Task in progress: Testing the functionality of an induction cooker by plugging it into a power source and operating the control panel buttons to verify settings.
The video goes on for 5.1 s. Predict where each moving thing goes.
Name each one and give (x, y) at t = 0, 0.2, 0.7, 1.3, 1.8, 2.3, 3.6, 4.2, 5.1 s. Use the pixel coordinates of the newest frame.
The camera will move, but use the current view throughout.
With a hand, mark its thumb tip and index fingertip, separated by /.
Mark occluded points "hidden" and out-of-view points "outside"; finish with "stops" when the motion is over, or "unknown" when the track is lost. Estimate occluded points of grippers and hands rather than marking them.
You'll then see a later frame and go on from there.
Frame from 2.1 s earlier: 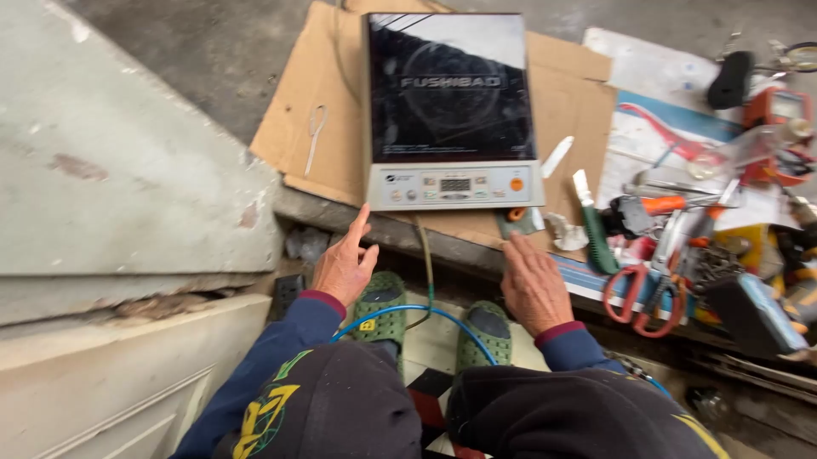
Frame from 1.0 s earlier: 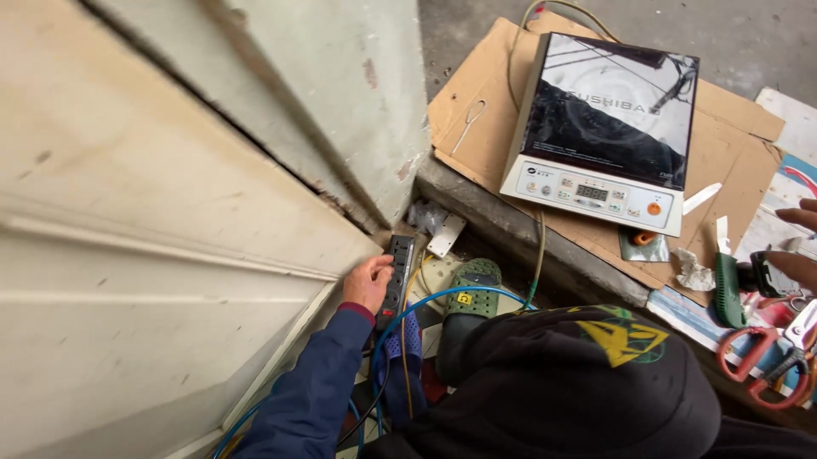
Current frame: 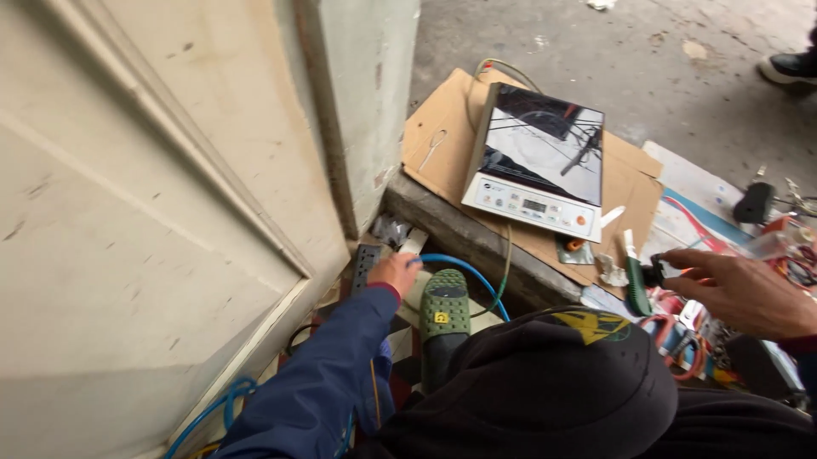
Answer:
white power strip: (414, 242) (414, 242) (414, 242) (414, 242) (414, 242) (414, 242) (420, 181) (437, 194) (401, 207)
beige cooker plug with cord: hidden hidden hidden (393, 256) (441, 231) (515, 235) (472, 230) (457, 241) (455, 234)
blue hose: (454, 261) (467, 261) (448, 286) (452, 296) (451, 288) (422, 285) (537, 315) stops
left hand: (419, 264)/(419, 262) (447, 263)/(441, 257) (387, 302)/(375, 296) (399, 267)/(391, 268) (434, 256)/(433, 261) (509, 266)/(509, 255) (407, 162)/(429, 175) (426, 177)/(430, 181) (385, 186)/(405, 200)
right hand: (665, 282)/(662, 258) (649, 289)/(643, 270) (505, 280)/(505, 268) (492, 307)/(490, 300) (483, 291)/(478, 286) (506, 245)/(498, 244) (468, 242)/(472, 233) (456, 256)/(457, 261) (460, 247)/(461, 253)

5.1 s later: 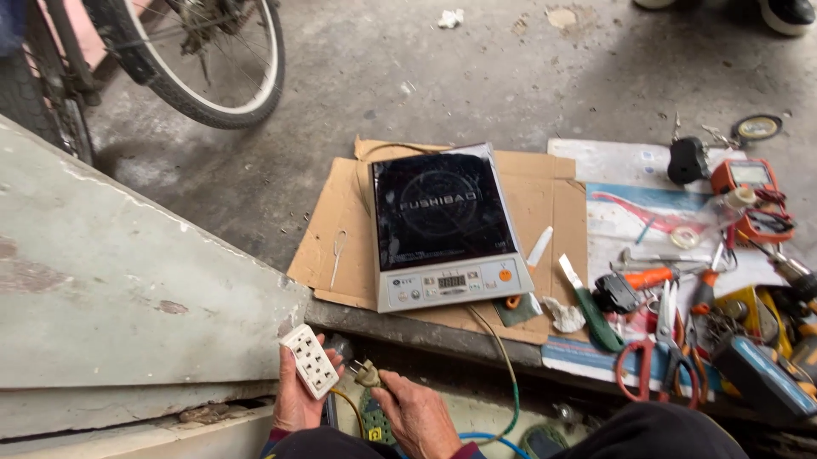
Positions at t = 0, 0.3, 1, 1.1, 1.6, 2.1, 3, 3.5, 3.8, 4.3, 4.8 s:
white power strip: (310, 361) (308, 359) (309, 359) (308, 360) (307, 361) (309, 361) (311, 355) (315, 357) (315, 356) (325, 351) (326, 352)
left hand: (282, 352)/(321, 338) (276, 350)/(316, 334) (274, 353)/(315, 337) (274, 353)/(315, 336) (274, 355)/(314, 339) (278, 356)/(315, 339) (282, 355)/(317, 337) (288, 357)/(312, 337) (288, 356)/(315, 339) (304, 354)/(324, 336) (300, 359)/(325, 333)
right hand: (377, 390)/(382, 392) (374, 391)/(374, 383) (378, 394)/(386, 372) (378, 395)/(385, 375) (379, 394)/(384, 379) (375, 398)/(381, 379) (373, 399)/(377, 384) (372, 400)/(375, 387) (373, 400)/(377, 385) (373, 400)/(376, 378) (366, 408)/(370, 396)

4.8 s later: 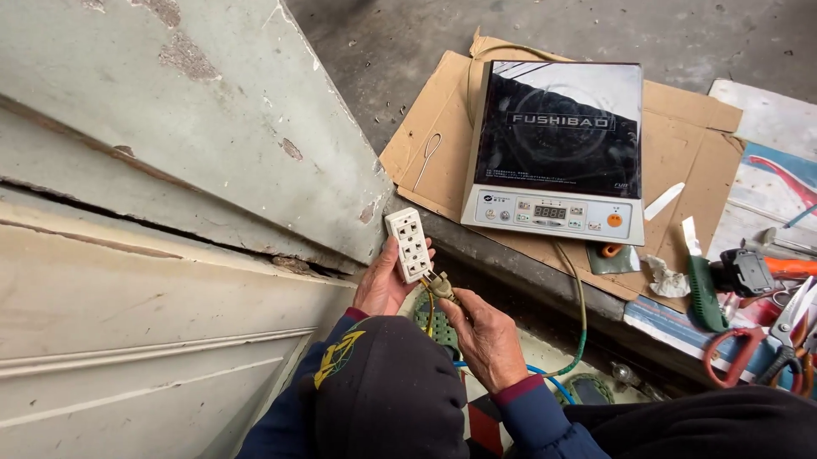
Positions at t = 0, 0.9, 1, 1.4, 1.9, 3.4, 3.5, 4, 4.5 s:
white power strip: (410, 245) (385, 260) (386, 258) (393, 258) (413, 252) (428, 262) (426, 262) (419, 247) (421, 265)
beige cooker plug with cord: (442, 287) (455, 286) (454, 285) (450, 288) (441, 287) (433, 289) (431, 290) (425, 271) (427, 278)
left hand: (390, 242)/(411, 227) (376, 250)/(390, 240) (374, 247)/(396, 236) (364, 244)/(405, 235) (385, 237)/(428, 233) (418, 254)/(441, 257) (411, 251)/(444, 265) (425, 272)/(413, 253) (418, 288)/(404, 283)
right hand: (444, 305)/(446, 296) (458, 303)/(456, 297) (455, 304)/(452, 294) (451, 305)/(447, 300) (443, 304)/(443, 303) (434, 306)/(444, 320) (432, 305)/(444, 320) (425, 283)/(432, 299) (428, 315)/(423, 314)

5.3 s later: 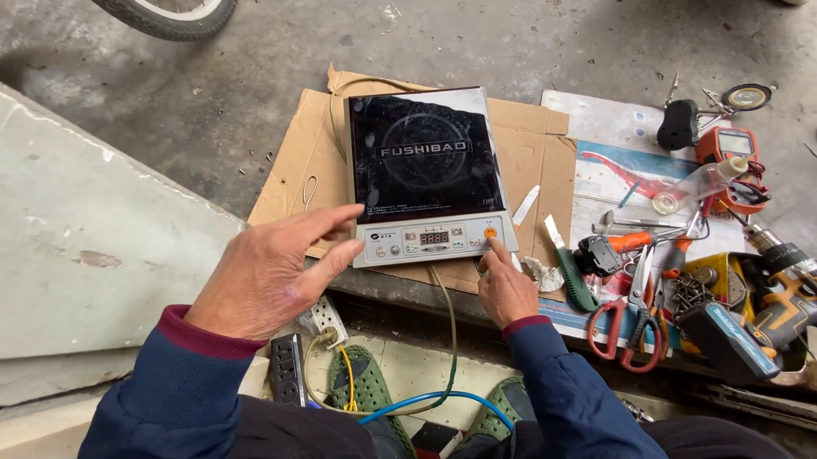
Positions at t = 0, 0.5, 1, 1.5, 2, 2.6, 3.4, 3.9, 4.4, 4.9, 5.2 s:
left hand: (354, 250)/(363, 214) (339, 254)/(347, 230) (346, 255)/(347, 228) (350, 259)/(350, 231) (350, 256)/(348, 232) (349, 257)/(347, 233) (350, 257)/(348, 234) (350, 258)/(348, 234) (351, 258)/(349, 235) (349, 260)/(355, 240) (356, 262)/(353, 240)
right hand: (488, 278)/(487, 274) (486, 275)/(486, 266) (460, 286)/(454, 279) (461, 287)/(454, 280) (483, 272)/(478, 261) (482, 274)/(479, 263) (480, 274)/(478, 265) (480, 275)/(477, 267) (483, 276)/(479, 267) stops

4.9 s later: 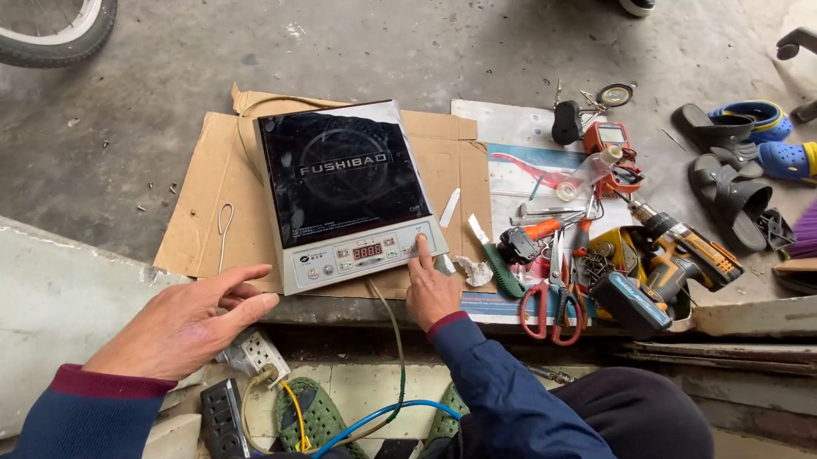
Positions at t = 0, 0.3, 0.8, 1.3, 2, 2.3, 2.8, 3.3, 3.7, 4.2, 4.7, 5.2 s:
right hand: (417, 285)/(416, 273) (418, 289)/(418, 274) (420, 289)/(418, 281) (418, 290)/(417, 284) (417, 288)/(417, 283) (418, 288)/(418, 285) (418, 292)/(416, 290) (393, 304)/(385, 296) (369, 314)/(365, 307) stops

